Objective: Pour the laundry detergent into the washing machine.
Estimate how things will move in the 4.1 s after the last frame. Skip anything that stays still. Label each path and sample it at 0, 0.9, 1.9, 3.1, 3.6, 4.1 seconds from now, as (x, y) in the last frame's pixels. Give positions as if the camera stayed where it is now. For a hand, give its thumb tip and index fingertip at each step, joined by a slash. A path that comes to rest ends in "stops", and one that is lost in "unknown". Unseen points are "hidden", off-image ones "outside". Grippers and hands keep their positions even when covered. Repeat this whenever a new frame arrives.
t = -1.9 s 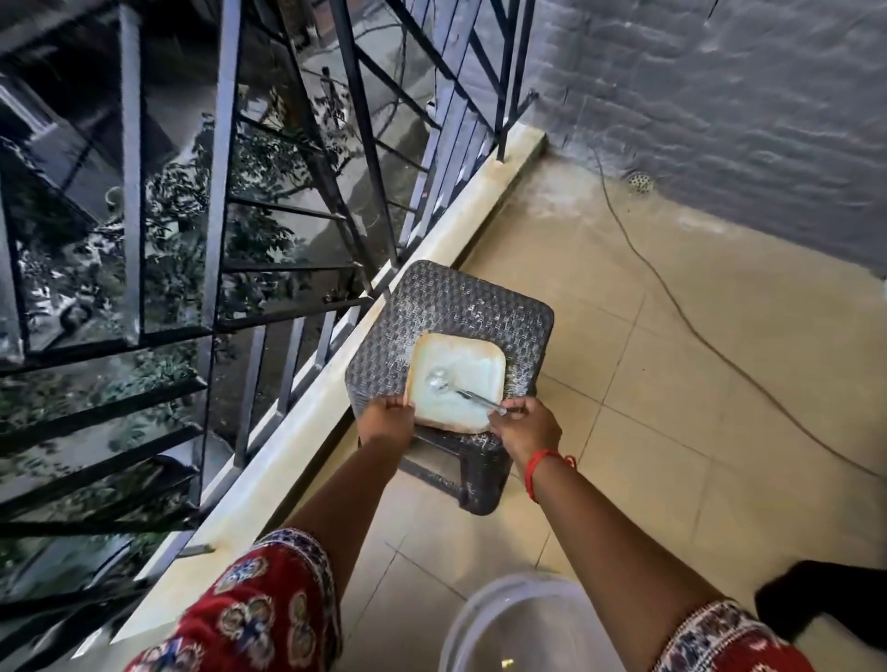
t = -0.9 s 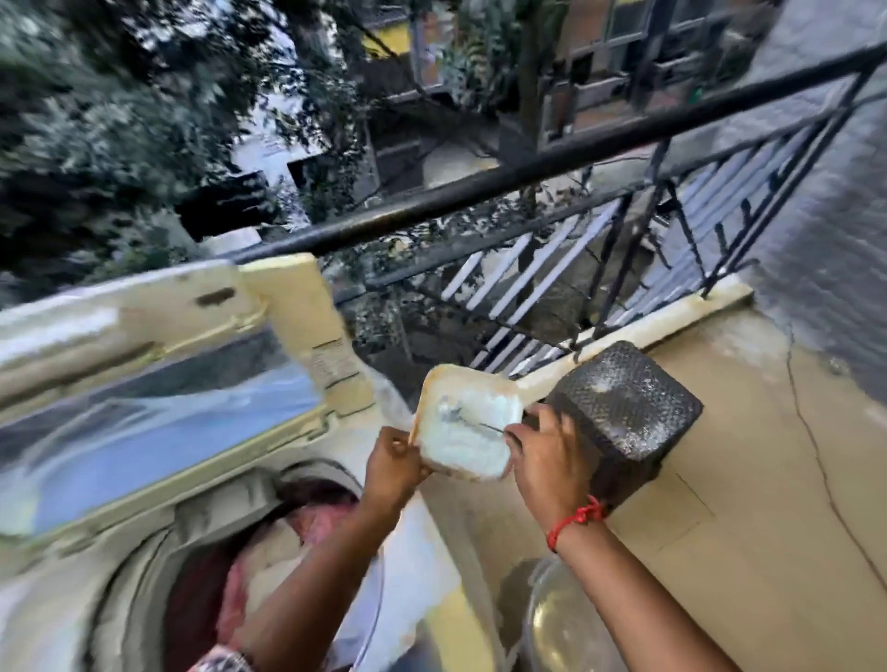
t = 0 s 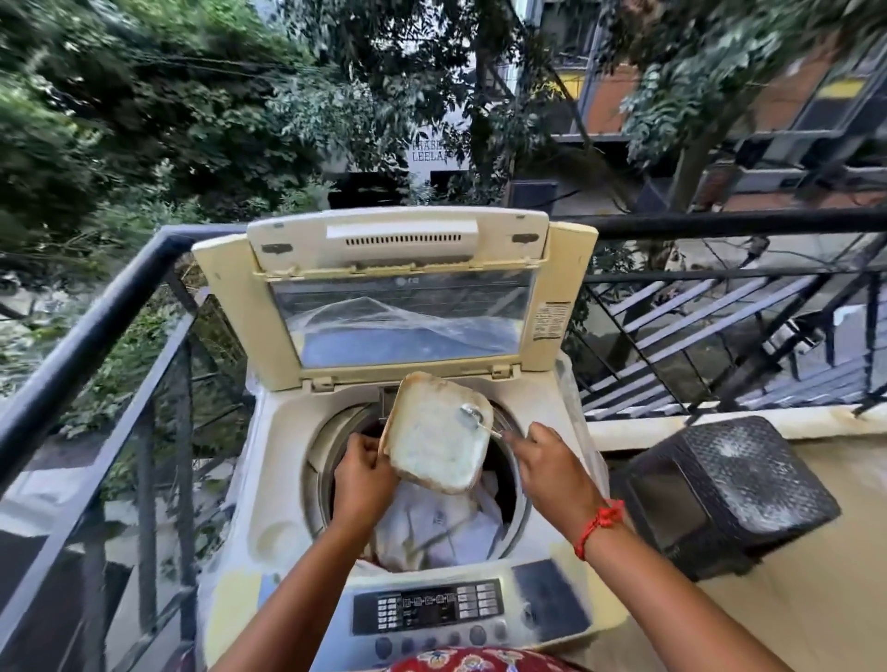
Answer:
square detergent tray: (437, 432) (412, 424) (367, 477) (543, 436) (744, 482) (767, 492)
metal spoon: (489, 428) (382, 456) (412, 398) (548, 439) (758, 483) (779, 490)
left hand: (384, 453)/(381, 452) (367, 455)/(365, 456) (324, 509)/(319, 510) (490, 450)/(489, 460) (690, 469)/(683, 473) (723, 477)/(727, 473)
right hand: (524, 460)/(504, 438) (398, 470)/(401, 492) (433, 421)/(430, 427) (555, 473)/(559, 451) (760, 534)/(772, 532) (773, 527)/(778, 524)

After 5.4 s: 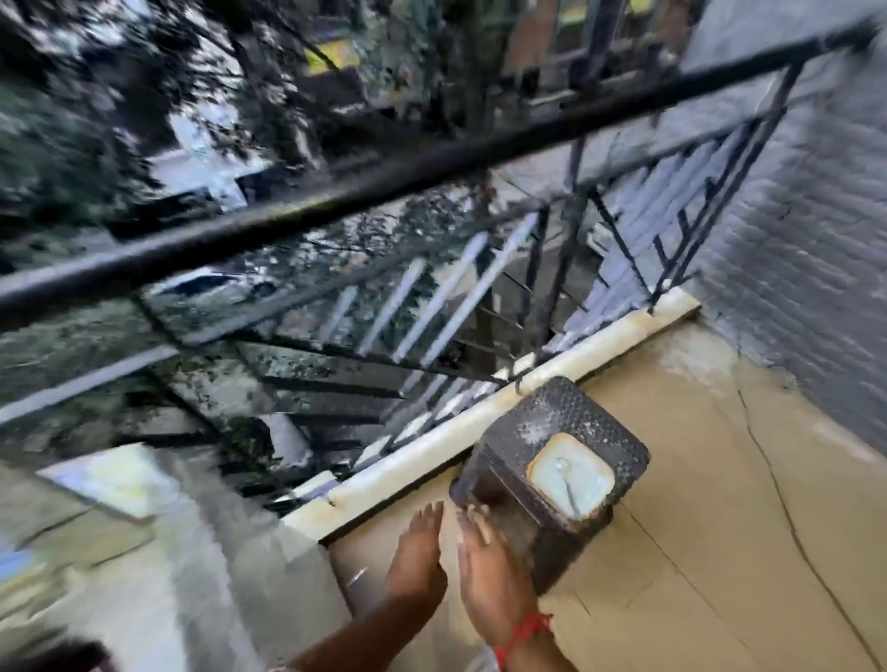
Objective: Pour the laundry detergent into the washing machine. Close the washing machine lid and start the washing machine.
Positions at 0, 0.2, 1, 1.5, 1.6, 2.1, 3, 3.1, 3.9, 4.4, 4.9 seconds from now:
washing machine lid: (62, 540) (62, 540) (62, 540) (62, 540) (62, 540) (62, 540) outside outside outside outside outside
left hand: (431, 548)/(433, 498) (320, 557)/(329, 511) outside outside outside outside unknown
right hand: (467, 535)/(455, 523) (318, 580)/(327, 543) outside outside outside outside unknown

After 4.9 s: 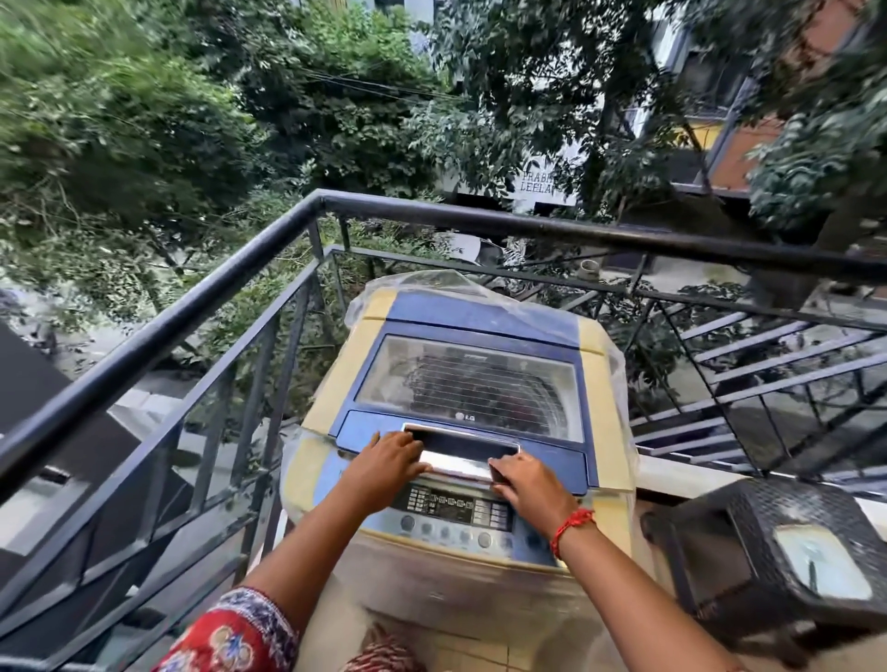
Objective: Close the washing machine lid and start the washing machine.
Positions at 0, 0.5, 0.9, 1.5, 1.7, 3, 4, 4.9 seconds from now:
left hand: (427, 462)/(415, 459) (423, 465)/(421, 463) (422, 469)/(421, 455) (425, 469)/(402, 419) (425, 468)/(402, 418) (424, 465)/(403, 416) (424, 465)/(402, 419) (442, 434)/(452, 461)
right hand: (495, 484)/(489, 460) (494, 473)/(490, 480) (529, 480)/(528, 469) (545, 531)/(569, 507) (544, 532)/(569, 507) (530, 539)/(566, 506) (534, 527)/(561, 510) (482, 437)/(458, 467)

